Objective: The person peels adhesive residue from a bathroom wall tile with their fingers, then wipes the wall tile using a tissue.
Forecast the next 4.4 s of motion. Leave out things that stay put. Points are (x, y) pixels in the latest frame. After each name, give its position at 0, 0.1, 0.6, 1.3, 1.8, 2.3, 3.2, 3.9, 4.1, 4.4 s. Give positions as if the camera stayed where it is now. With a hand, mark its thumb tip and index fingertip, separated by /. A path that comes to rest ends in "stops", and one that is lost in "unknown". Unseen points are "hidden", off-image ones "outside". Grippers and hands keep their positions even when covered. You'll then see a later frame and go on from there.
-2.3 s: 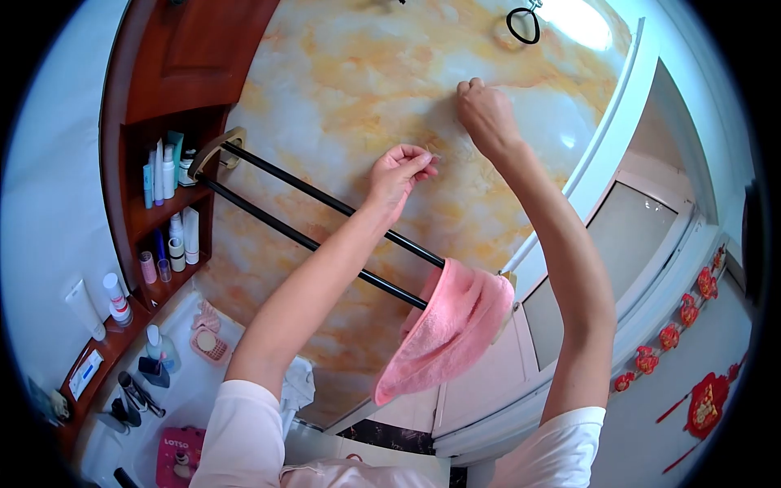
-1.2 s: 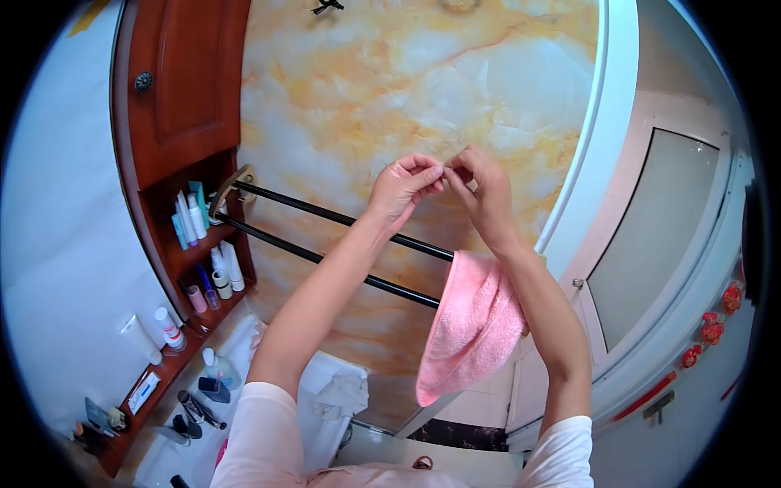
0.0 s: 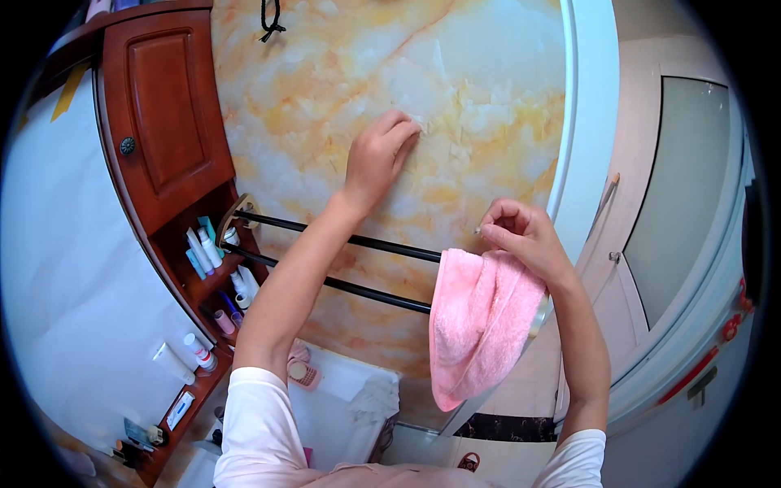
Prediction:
small wad of clear adhesive residue: (477, 231) (477, 230) (476, 229) (476, 231) (475, 230) (475, 229) (476, 230) (481, 214) stops
left hand: (414, 136)/(414, 128) (414, 134)/(413, 129) (412, 132)/(413, 126) (410, 132)/(409, 128) (415, 126)/(410, 124) (402, 170)/(397, 167) (416, 139)/(410, 137) (470, 212)/(467, 208) (480, 216)/(477, 211) (481, 216)/(479, 211)
right hand: (485, 228)/(487, 232) (485, 228)/(487, 233) (484, 229)/(486, 234) (483, 228)/(485, 233) (483, 229)/(486, 234) (483, 230)/(487, 235) (483, 230)/(485, 234) (488, 216)/(489, 219) (491, 213)/(489, 213) (489, 212)/(489, 212)

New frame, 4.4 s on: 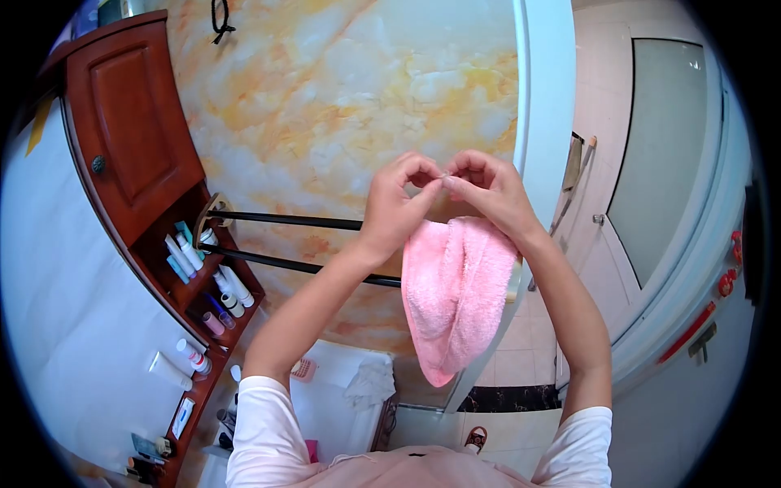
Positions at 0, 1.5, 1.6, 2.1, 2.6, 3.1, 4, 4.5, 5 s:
left hand: (441, 182)/(438, 178) (373, 131)/(372, 123) (388, 140)/(386, 132) (442, 177)/(447, 170) (443, 190)/(450, 179) (435, 181)/(437, 177) (428, 185)/(439, 181) (436, 213)/(447, 187) (417, 202)/(432, 188)
right hand: (448, 178)/(448, 178) (456, 172)/(459, 178) (457, 169)/(459, 175) (456, 169)/(455, 165) (462, 174)/(471, 172) (450, 186)/(456, 177) (454, 186)/(458, 179) (459, 188)/(464, 185) (455, 187)/(461, 180)

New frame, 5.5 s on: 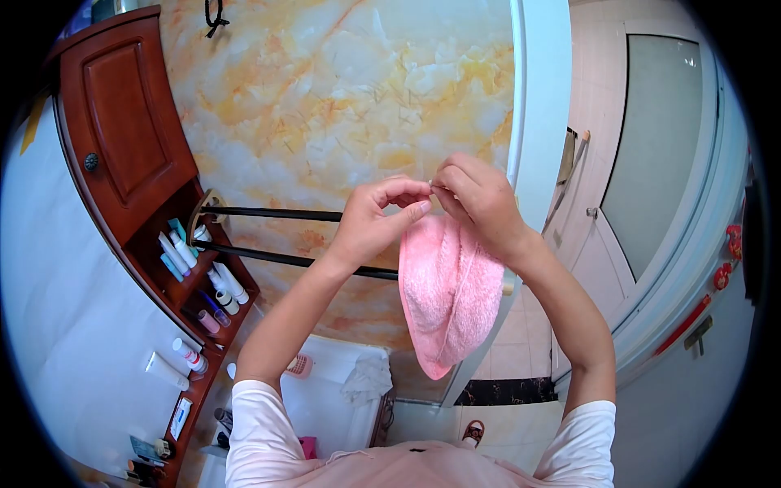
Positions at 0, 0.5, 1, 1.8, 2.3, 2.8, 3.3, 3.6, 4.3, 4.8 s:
small wad of clear adhesive residue: (431, 185) (441, 179) (436, 178) (433, 181) (433, 180) (434, 179) (433, 179) (433, 182) outside outside
left hand: (423, 208)/(430, 191) (426, 219)/(436, 184) (349, 162)/(342, 160) (336, 148)/(334, 141) (334, 147)/(333, 140) (336, 141)/(331, 139) (330, 168)/(327, 164) (338, 262)/(334, 251) outside outside
right hand: (438, 189)/(447, 185) (447, 180)/(455, 174) (445, 180)/(452, 176) (442, 183)/(447, 179) (442, 182)/(448, 179) (443, 183)/(448, 179) (441, 183)/(445, 177) (441, 204)/(438, 181) outside outside

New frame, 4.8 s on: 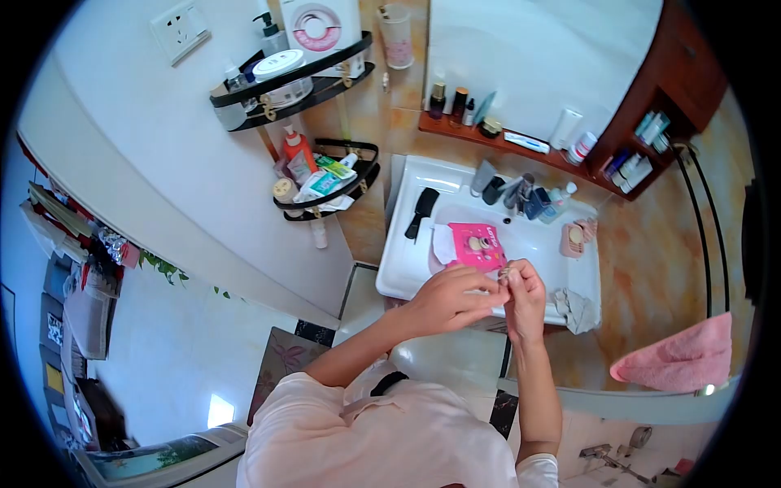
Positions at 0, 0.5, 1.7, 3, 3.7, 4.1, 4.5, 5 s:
white tissue: hidden hidden (327, 159) (551, 225) (625, 344) (645, 358) (667, 331) (697, 311)
left hand: (487, 316)/(504, 297) (294, 198)/(293, 191) (331, 172)/(319, 148) (544, 206)/(561, 211) (635, 329)/(639, 319) (654, 338)/(658, 333) (673, 318)/(679, 307) (700, 303)/(708, 295)
right hand: (510, 268)/(507, 272) (401, 210)/(399, 214) (354, 129)/(350, 134) (562, 278)/(562, 278) (626, 353)/(647, 333) (644, 370)/(662, 348) (676, 363)/(693, 350) (702, 320)/(716, 307)

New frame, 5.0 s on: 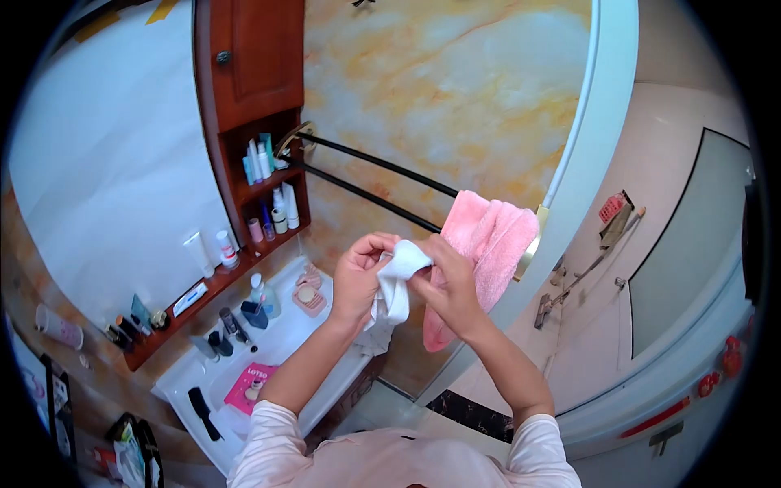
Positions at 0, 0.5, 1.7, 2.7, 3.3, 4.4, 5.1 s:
white tissue: (395, 278) (512, 181) (503, 143) (524, 140) stops
left hand: (396, 261)/(394, 246) (467, 140)/(471, 123) (494, 110)/(491, 105) (489, 111)/(487, 107) (493, 104)/(490, 102) (487, 118)/(483, 116) (524, 134)/(529, 131)
right hand: (411, 275)/(412, 246) (538, 160)/(537, 151) (514, 143)/(515, 131) (536, 135)/(538, 123) (536, 135)/(539, 123) (536, 136)/(539, 123) (536, 140)/(540, 130)

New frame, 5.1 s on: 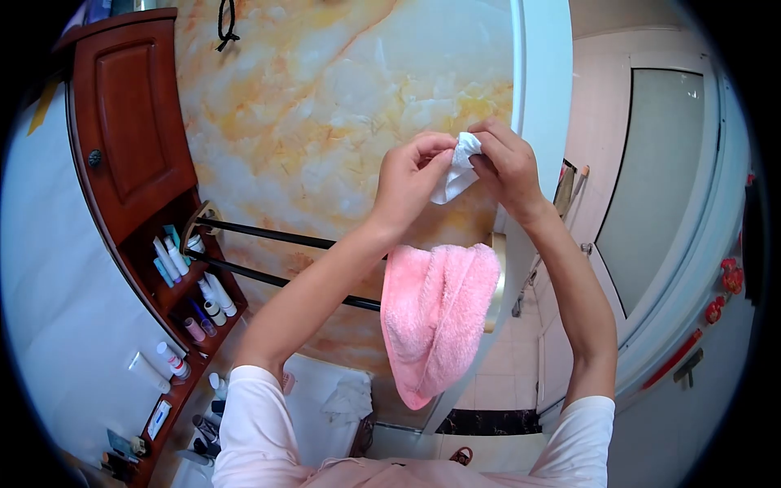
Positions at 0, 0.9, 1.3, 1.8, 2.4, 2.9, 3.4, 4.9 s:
white tissue: (458, 167) (456, 134) (467, 193) (466, 192) (464, 193) (483, 103) (461, 135) (465, 136)
left hand: (452, 154)/(458, 147) (418, 134)/(421, 128) (412, 137)/(426, 128) (418, 138)/(423, 133) (422, 141)/(420, 137) (427, 136)/(424, 129) (431, 133)/(422, 127) (402, 141)/(401, 133)
right hand: (469, 156)/(473, 142) (475, 120)/(470, 106) (483, 183)/(480, 171) (483, 183)/(480, 169) (483, 182)/(481, 169) (500, 92)/(497, 79) (474, 140)/(470, 105) (483, 138)/(472, 113)

